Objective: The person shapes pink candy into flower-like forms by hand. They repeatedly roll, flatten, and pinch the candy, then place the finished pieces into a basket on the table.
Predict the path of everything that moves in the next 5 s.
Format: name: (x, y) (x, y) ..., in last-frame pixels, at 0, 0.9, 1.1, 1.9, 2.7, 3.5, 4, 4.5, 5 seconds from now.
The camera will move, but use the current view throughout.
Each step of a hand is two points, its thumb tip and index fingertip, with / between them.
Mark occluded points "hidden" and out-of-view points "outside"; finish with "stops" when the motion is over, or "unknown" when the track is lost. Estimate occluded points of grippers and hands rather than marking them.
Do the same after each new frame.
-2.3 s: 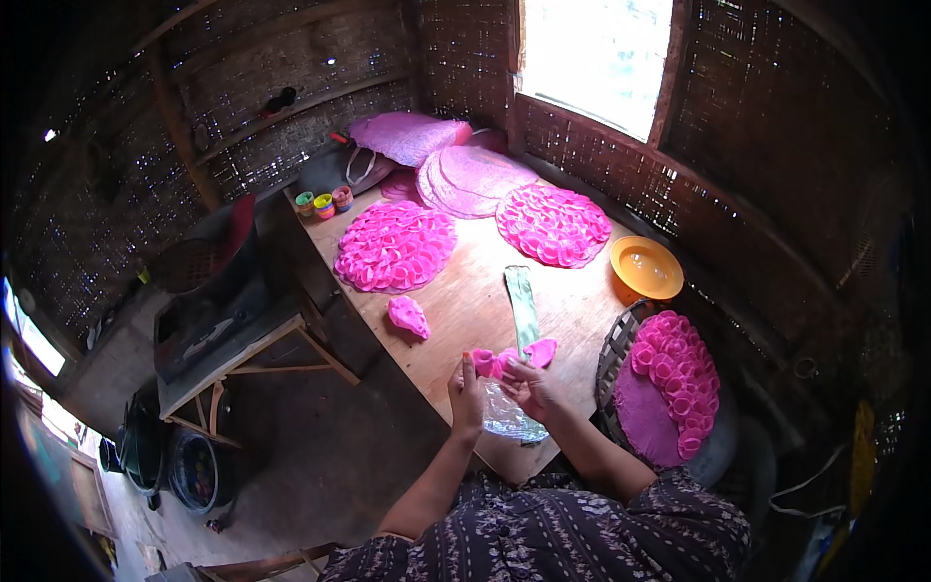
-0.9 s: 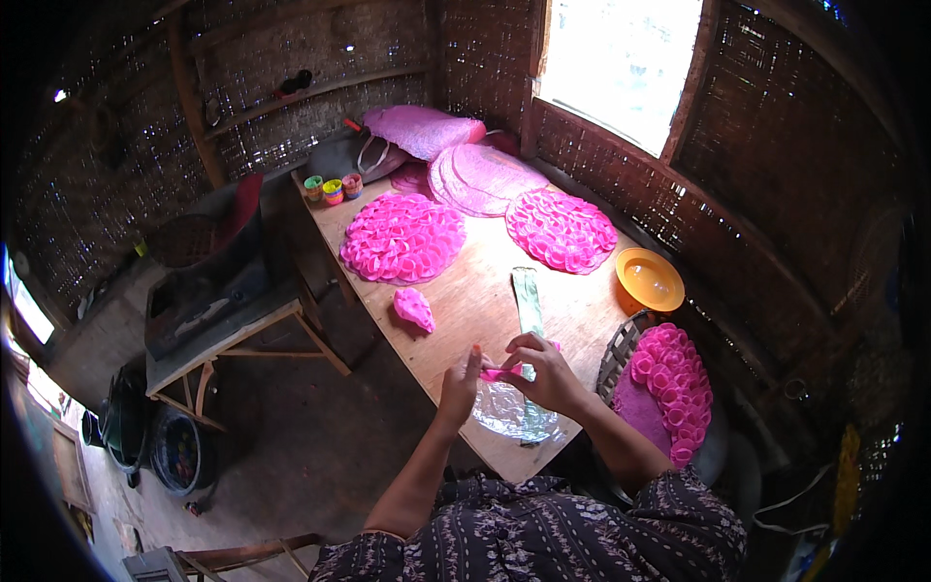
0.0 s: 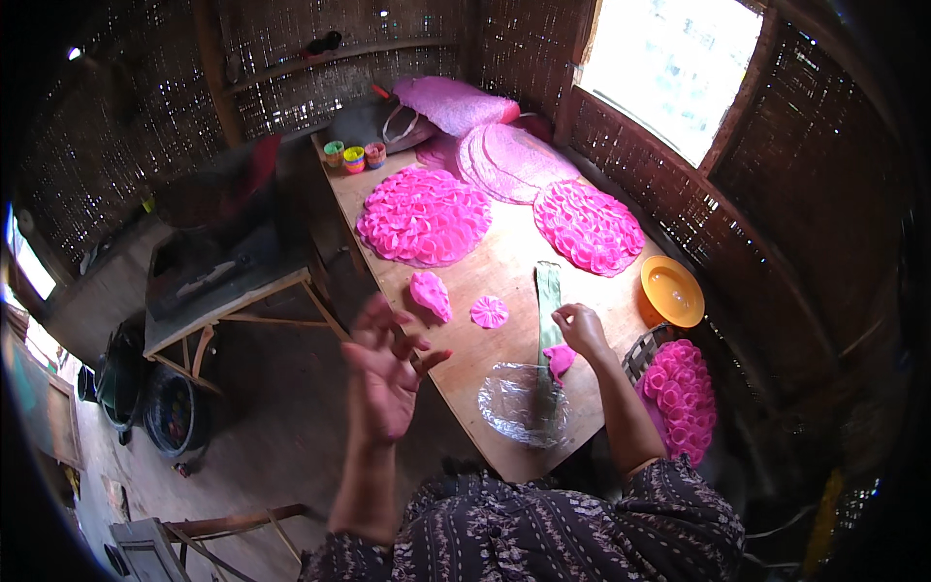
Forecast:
small pink candy dough scrap: (559, 359) (559, 359) (559, 359) (559, 359) (547, 374) (506, 337) (530, 367) (509, 366) (474, 340)
large pink candy dough lump: (431, 295) (431, 295) (431, 295) (431, 295) (431, 295) (431, 295) (429, 275) (412, 284) (453, 315)
left hand: (341, 349)/(382, 300) (390, 308)/(702, 212) (469, 333)/(825, 245) (505, 380)/(531, 361) (529, 368)/(525, 359) (357, 340)/(334, 320) (436, 257)/(445, 270) (398, 251)/(422, 283) (451, 310)/(458, 287)
right hand: (554, 315)/(558, 315) (663, 313)/(660, 309) (666, 310)/(661, 309) (497, 445)/(481, 384) (551, 372)/(560, 355) (511, 322)/(506, 314) (541, 355)/(537, 345) (537, 338)/(513, 352) (502, 304)/(465, 303)

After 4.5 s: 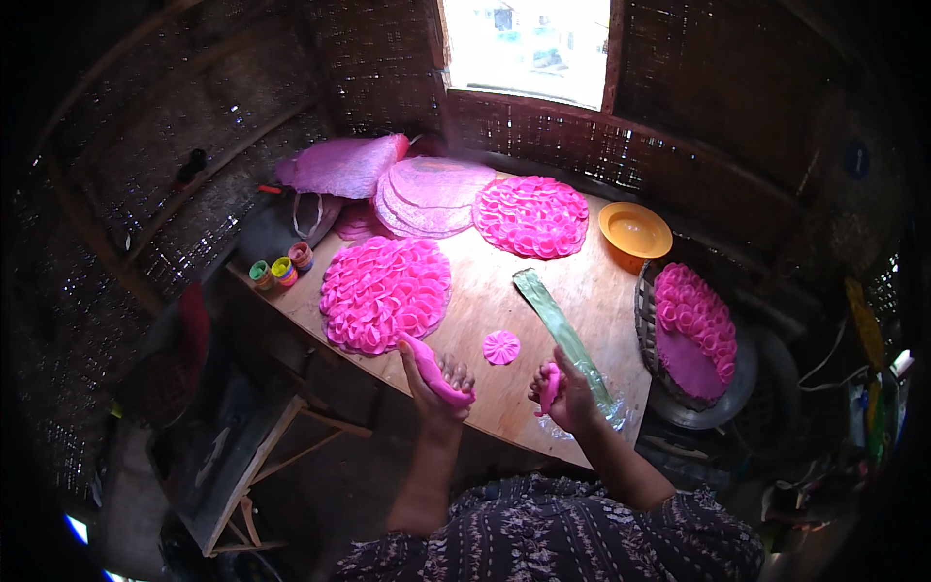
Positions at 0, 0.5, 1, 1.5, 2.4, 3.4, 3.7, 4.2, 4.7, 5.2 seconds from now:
small pink candy dough scrap: (550, 386) (507, 383) hidden hidden hidden hidden hidden hidden hidden hidden
large pink candy dough lump: (432, 375) (486, 380) (510, 391) (511, 382) (535, 381) (616, 353) (604, 381) (651, 345) (680, 366) (576, 360)
left hand: (393, 349)/(435, 365) (482, 376)/(472, 351) (422, 344)/(453, 374) (522, 372)/(520, 352) (455, 402)/(506, 372) (531, 385)/(562, 347) (538, 386)/(556, 354) (578, 332)/(561, 309) (625, 380)/(550, 322) (532, 341)/(501, 324)
right hand: (559, 349)/(547, 372) (511, 338)/(478, 356) (581, 309)/(543, 348) (578, 330)/(546, 282) (607, 253)/(622, 246) (577, 442)/(536, 380) (626, 414)/(600, 355) (660, 283)/(649, 329) (620, 390)/(603, 366) (581, 309)/(539, 343)

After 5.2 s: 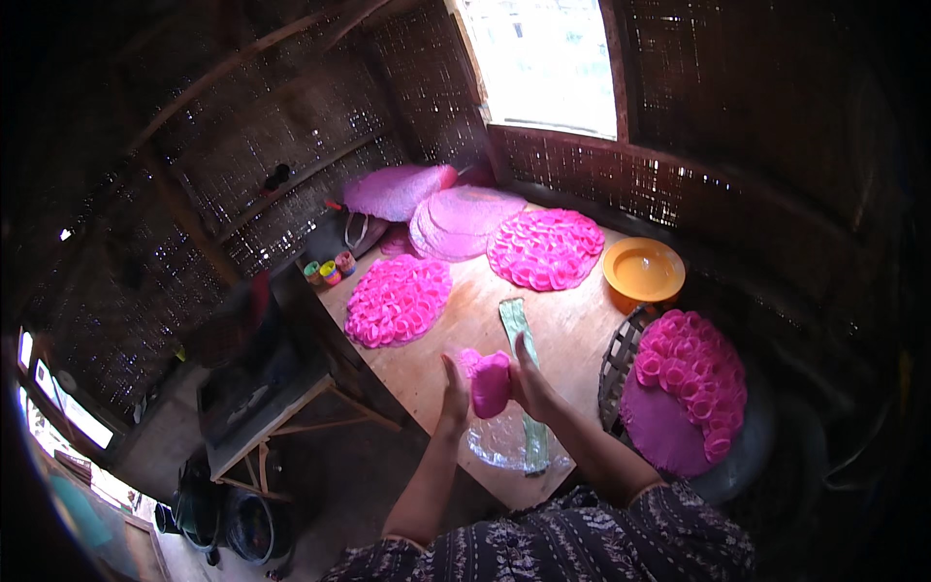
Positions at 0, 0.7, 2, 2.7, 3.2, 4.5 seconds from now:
large pink candy dough lump: (489, 384) (480, 398) (462, 371) (484, 413) (479, 422) (429, 418)
left hand: (458, 357)/(457, 341) (449, 372)/(482, 360) (454, 372)/(456, 357) (471, 395)/(471, 395) (456, 388)/(472, 396) (391, 392)/(415, 393)
right hand: (516, 339)/(479, 364) (466, 455)/(459, 430) (516, 367)/(469, 374) (494, 401)/(493, 395) (494, 403)/(492, 394) (456, 426)/(456, 409)

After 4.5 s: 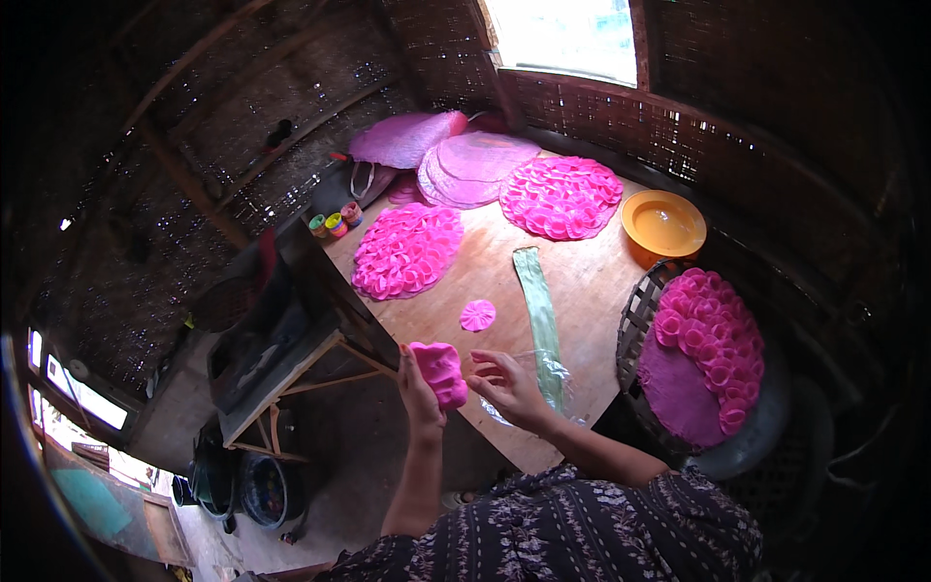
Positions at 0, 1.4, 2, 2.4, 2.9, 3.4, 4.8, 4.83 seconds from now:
large pink candy dough lump: (439, 374) (435, 371) (459, 376) (471, 375) (490, 354) (495, 360) (457, 354) (460, 355)
left hand: (399, 347)/(424, 348) (392, 340)/(418, 346) (418, 348)/(443, 357) (427, 348)/(461, 349) (491, 369)/(489, 361) (484, 369)/(492, 361) (459, 379)/(450, 360) (463, 380)/(454, 360)
right hand: (467, 383)/(468, 364) (480, 406)/(484, 405) (466, 399)/(465, 376) (490, 383)/(480, 373) (509, 361)/(512, 339) (517, 352)/(513, 341) (491, 382)/(490, 372) (497, 373)/(495, 363)

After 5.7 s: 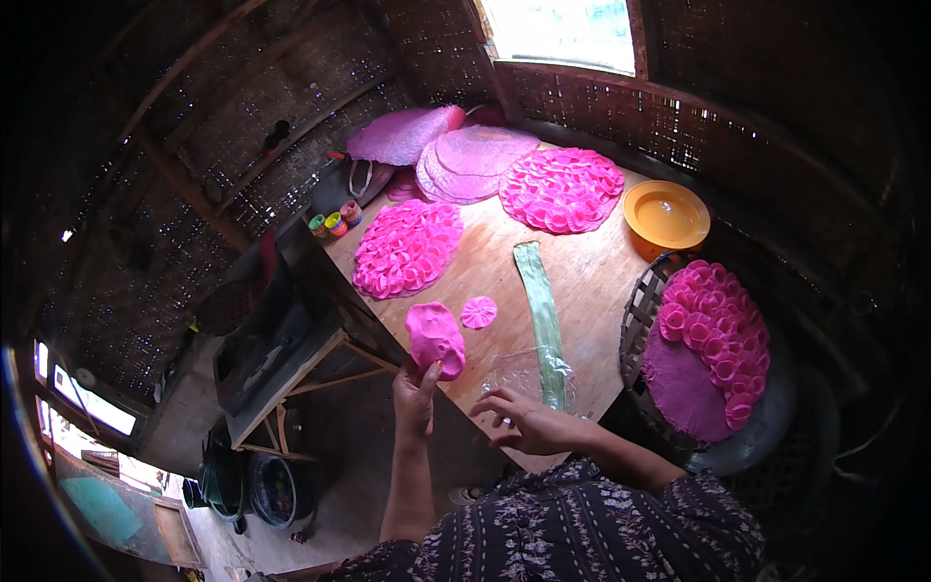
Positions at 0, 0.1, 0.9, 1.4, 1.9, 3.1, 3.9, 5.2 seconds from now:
large pink candy dough lump: (435, 340) (441, 341) (511, 372) (496, 362) (480, 370) (470, 366) (472, 377) (512, 432)
left hand: (436, 364)/(428, 343) (455, 367)/(440, 343) (501, 391)/(501, 374) (483, 388)/(480, 369) (474, 366)/(476, 375) (476, 369)/(472, 378) (446, 368)/(472, 373) (494, 403)/(530, 397)
right hand: (494, 421)/(491, 413) (488, 396)/(486, 385) (532, 338)/(510, 343) (510, 367)/(506, 342) (494, 384)/(486, 350) (490, 397)/(505, 385) (493, 395)/(482, 384) (486, 417)/(479, 392)

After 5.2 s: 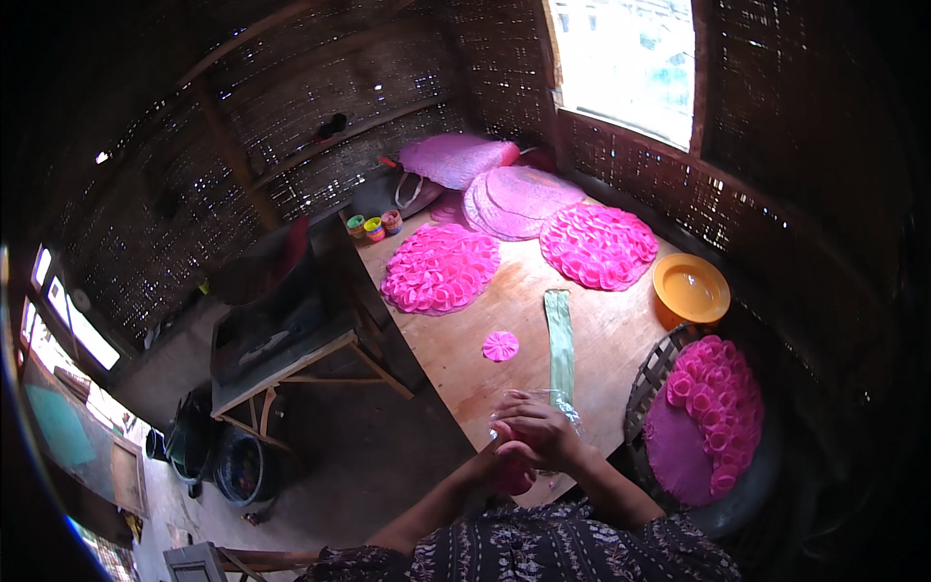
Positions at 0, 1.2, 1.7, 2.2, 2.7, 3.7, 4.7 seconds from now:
large pink candy dough lump: (512, 464) (442, 333) stops
smooth pink candy dough disc: hidden (518, 398) hidden hidden hidden (468, 435) (562, 389)
left hand: (506, 433)/(536, 435) (494, 354)/(538, 342) (507, 393)/(545, 345) (579, 401)/(578, 364) (594, 481)/(572, 396) (444, 399)/(475, 382) (570, 446)/(574, 438)
right hand: (498, 444)/(495, 420) (499, 396)/(501, 349) (515, 497)/(486, 388) (567, 530)/(540, 416) (579, 528)/(575, 421) (556, 417)/(566, 410) (557, 387)/(557, 388)

